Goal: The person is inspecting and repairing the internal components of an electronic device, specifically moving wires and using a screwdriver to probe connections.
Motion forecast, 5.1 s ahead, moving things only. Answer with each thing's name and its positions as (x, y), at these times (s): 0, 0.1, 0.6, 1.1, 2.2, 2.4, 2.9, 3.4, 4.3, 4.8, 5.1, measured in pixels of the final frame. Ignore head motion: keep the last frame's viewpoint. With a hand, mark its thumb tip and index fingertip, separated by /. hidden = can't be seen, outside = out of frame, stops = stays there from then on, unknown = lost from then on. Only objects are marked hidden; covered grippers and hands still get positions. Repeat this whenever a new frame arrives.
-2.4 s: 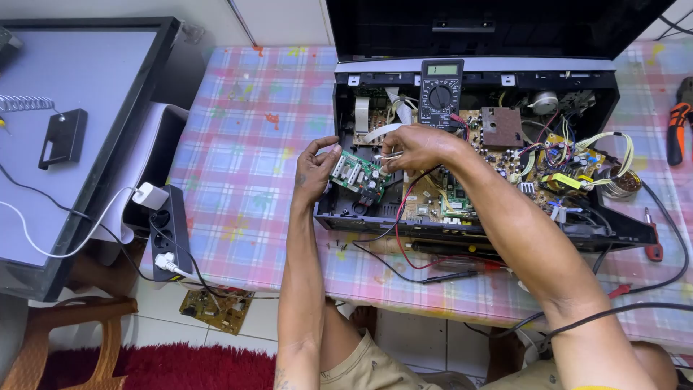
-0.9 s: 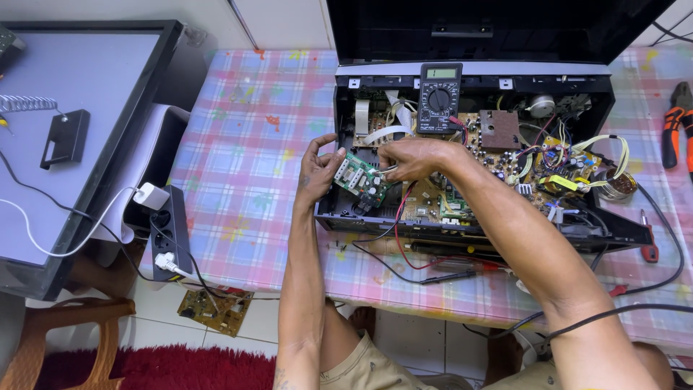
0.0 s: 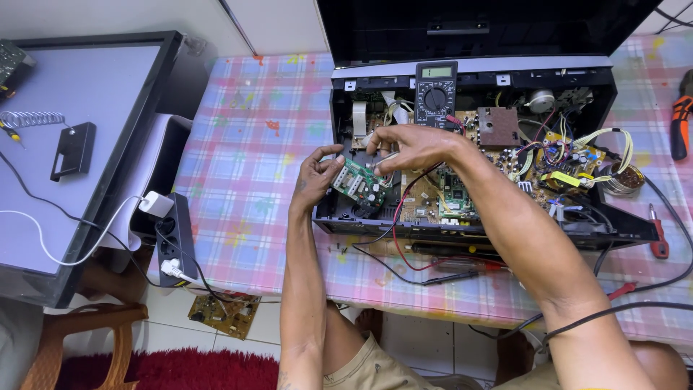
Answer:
left hand: (344, 161)/(343, 149) (347, 163)/(348, 152) (349, 165)/(351, 160) (350, 164)/(351, 162) (351, 164)/(350, 163) (349, 164)/(350, 163) (350, 164)/(351, 162) (350, 165)/(351, 160) (350, 170)/(350, 166) (342, 159)/(344, 155) (346, 161)/(350, 156)
right hand: (374, 173)/(372, 157) (369, 166)/(364, 160) (362, 165)/(361, 164) (361, 167)/(359, 167) (360, 170)/(358, 168) (361, 169)/(359, 168) (361, 173)/(359, 168) (358, 170)/(354, 165) (360, 170)/(357, 169) (356, 156)/(356, 154) (357, 151)/(361, 152)

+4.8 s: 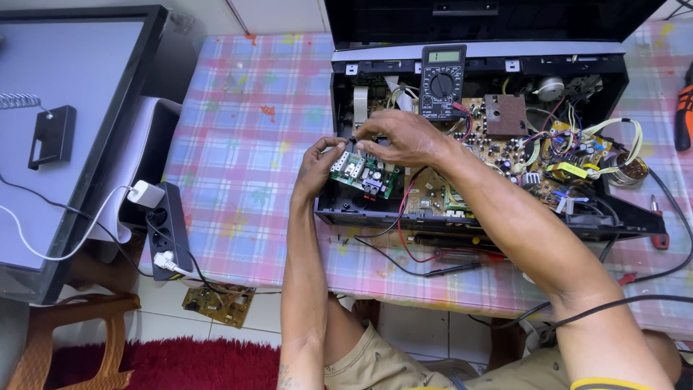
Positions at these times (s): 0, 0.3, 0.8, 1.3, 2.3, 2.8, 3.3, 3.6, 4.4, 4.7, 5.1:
small green circuit board: (363, 173) (363, 175) (366, 180) (358, 186) (364, 193) (365, 195) (365, 196) (365, 194) (369, 194) stops
left hand: (343, 145)/(344, 141) (347, 147)/(351, 142) (345, 155)/(355, 152) (341, 164)/(357, 159) (367, 201)/(359, 181) (368, 200)/(361, 182) (369, 178)/(367, 178) (366, 174)/(368, 180) (369, 179)/(372, 181) (370, 186)/(373, 188) (363, 191)/(371, 172)
right hand: (361, 143)/(360, 141) (362, 138)/(365, 139) (366, 125)/(363, 125) (387, 191)/(394, 179) (383, 195)/(391, 183) (382, 191)/(387, 184) (384, 181)/(388, 183) (386, 178)/(388, 180) (386, 180)/(391, 181) (387, 184)/(391, 186) (383, 184)/(391, 190)

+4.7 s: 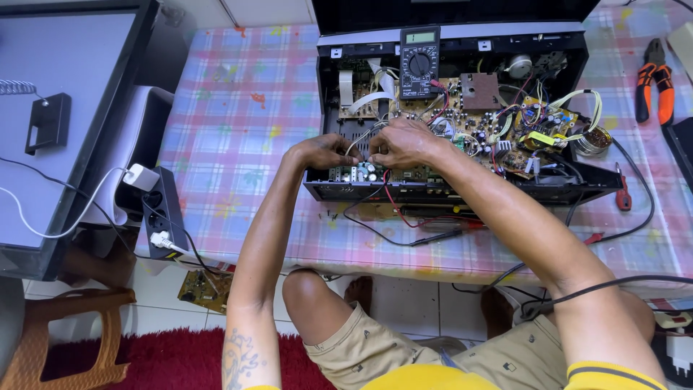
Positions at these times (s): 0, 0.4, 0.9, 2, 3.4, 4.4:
left hand: (359, 162)/(362, 164) (352, 166)/(360, 149) (351, 159)/(355, 141) (318, 227)/(317, 213) (325, 222)/(324, 218) (334, 225)/(332, 214)
right hand: (376, 160)/(379, 162) (372, 158)/(379, 165) (372, 154)/(374, 160) (390, 275)/(388, 274) (399, 254)/(398, 252) (414, 260)/(414, 257)

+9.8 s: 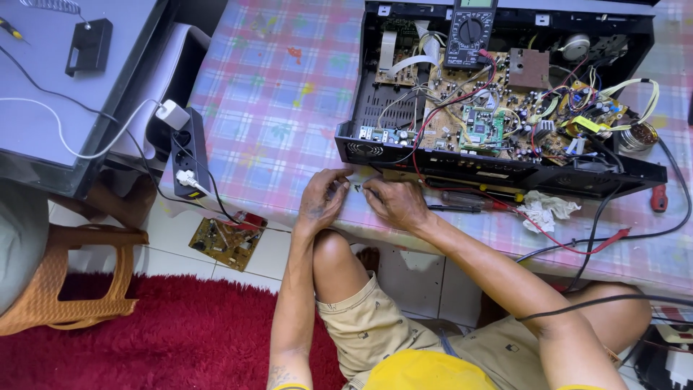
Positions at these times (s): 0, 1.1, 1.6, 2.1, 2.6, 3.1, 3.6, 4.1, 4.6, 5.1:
left hand: (346, 182)/(352, 171) (358, 188)/(357, 184) (357, 184)/(358, 181) (358, 183)/(357, 179) (352, 178)/(351, 177) (354, 179)/(356, 171) (348, 183)/(355, 173) (353, 181)/(360, 176) (351, 177)/(351, 179) (343, 181)/(348, 175)
right hand: (367, 192)/(365, 190) (376, 202)/(366, 196) (526, 205)/(506, 187) unknown

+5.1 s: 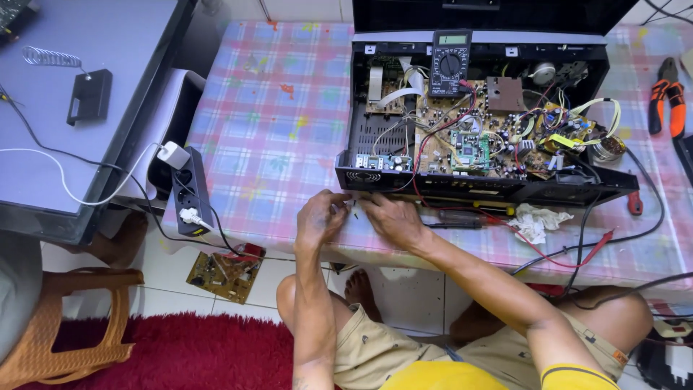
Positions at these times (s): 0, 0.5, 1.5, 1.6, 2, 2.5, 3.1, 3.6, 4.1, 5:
small black screw: (356, 214) (362, 215) (376, 215) (377, 201) (373, 108) hidden hidden (362, 124) hidden hidden
left hand: (346, 208)/(349, 202) (349, 208)/(355, 203) (358, 214)/(360, 206) (354, 204)/(355, 194) (361, 128)/(362, 122) (360, 131)/(361, 129) (358, 131)/(361, 129) (356, 133)/(359, 121) (350, 124)/(351, 116) (351, 118)/(350, 109)
right hand: (366, 212)/(361, 210) (364, 220)/(362, 220) (379, 215)/(376, 212) (386, 202)/(380, 201) (382, 113)/(380, 112) (371, 124)/(369, 126) (372, 127)/(370, 128) (371, 125)/(362, 123) (375, 90)/(366, 85) (374, 83)/(369, 76)

